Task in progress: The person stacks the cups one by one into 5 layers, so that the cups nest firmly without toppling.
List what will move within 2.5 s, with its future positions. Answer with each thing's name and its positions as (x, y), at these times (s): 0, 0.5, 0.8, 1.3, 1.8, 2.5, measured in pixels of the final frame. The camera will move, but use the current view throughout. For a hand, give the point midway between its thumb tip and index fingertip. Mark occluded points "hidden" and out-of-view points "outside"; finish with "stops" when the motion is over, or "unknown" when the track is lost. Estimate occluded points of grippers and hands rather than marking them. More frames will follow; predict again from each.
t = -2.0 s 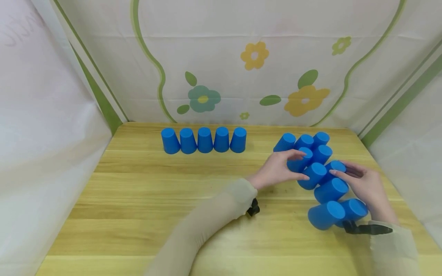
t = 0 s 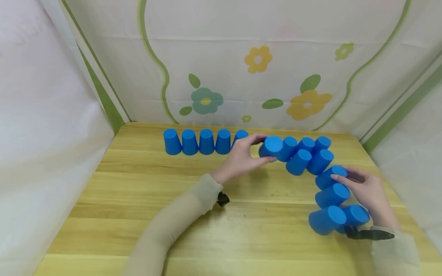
blue plastic cup: (271, 149) (210, 131) (185, 124) (175, 123) stops
blue plastic cup: (331, 177) (331, 177) (331, 177) (338, 174) (344, 151) (277, 140)
left hand: (273, 149) (210, 130) (184, 122) (173, 119) stops
right hand: (343, 172) (343, 172) (343, 172) (350, 170) (361, 145) (286, 131)

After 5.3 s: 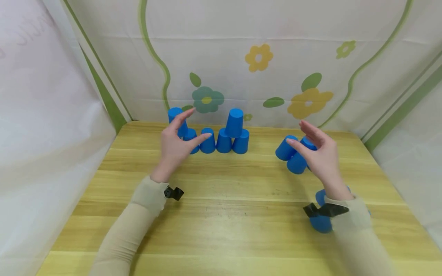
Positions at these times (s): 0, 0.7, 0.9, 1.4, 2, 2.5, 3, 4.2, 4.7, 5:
blue plastic cup: (321, 222) (321, 222) (321, 222) (321, 222) (321, 222) (329, 210) (321, 202) (233, 137) (205, 114) (193, 107)
blue plastic cup: (355, 215) (355, 215) (355, 215) (355, 215) (355, 215) (354, 216) (349, 210) stops
left hand: (201, 122) (254, 155) (270, 166) (310, 190) (337, 208) (340, 211) (333, 203) (240, 135) (201, 108) (191, 99)
right hand: (298, 130) (345, 151) (352, 156) (359, 169) (365, 182) (359, 206) (359, 205) stops

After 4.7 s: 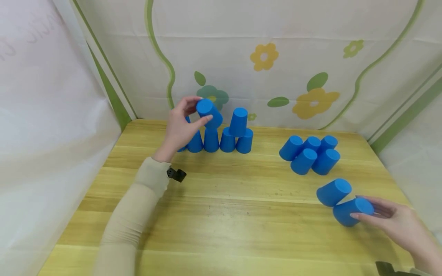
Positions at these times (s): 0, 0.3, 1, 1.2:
blue plastic cup: (209, 113) (198, 106) (200, 117) (201, 119)
left hand: (206, 107) (195, 98) (201, 109) (201, 111)

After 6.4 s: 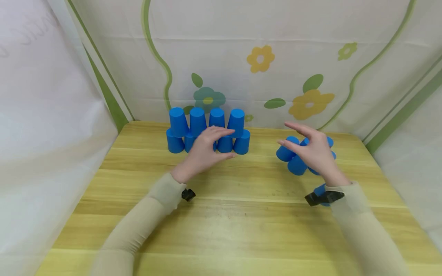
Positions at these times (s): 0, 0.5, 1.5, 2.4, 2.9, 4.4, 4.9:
blue plastic cup: (322, 193) (322, 193) (322, 193) (332, 191) (328, 190) (288, 175) (270, 167)
left hand: (235, 144) (267, 169) (331, 187) (343, 188) (336, 187) (294, 170) (275, 162)
right hand: (285, 133) (317, 143) (335, 154) stops

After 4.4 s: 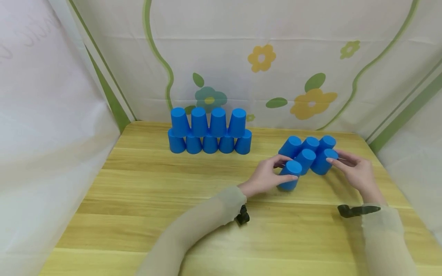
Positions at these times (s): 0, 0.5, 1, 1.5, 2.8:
blue plastic cup: (290, 175) (271, 167) (249, 162) (222, 157) (188, 98)
left hand: (296, 170) (276, 162) (251, 155) (224, 150) (185, 86)

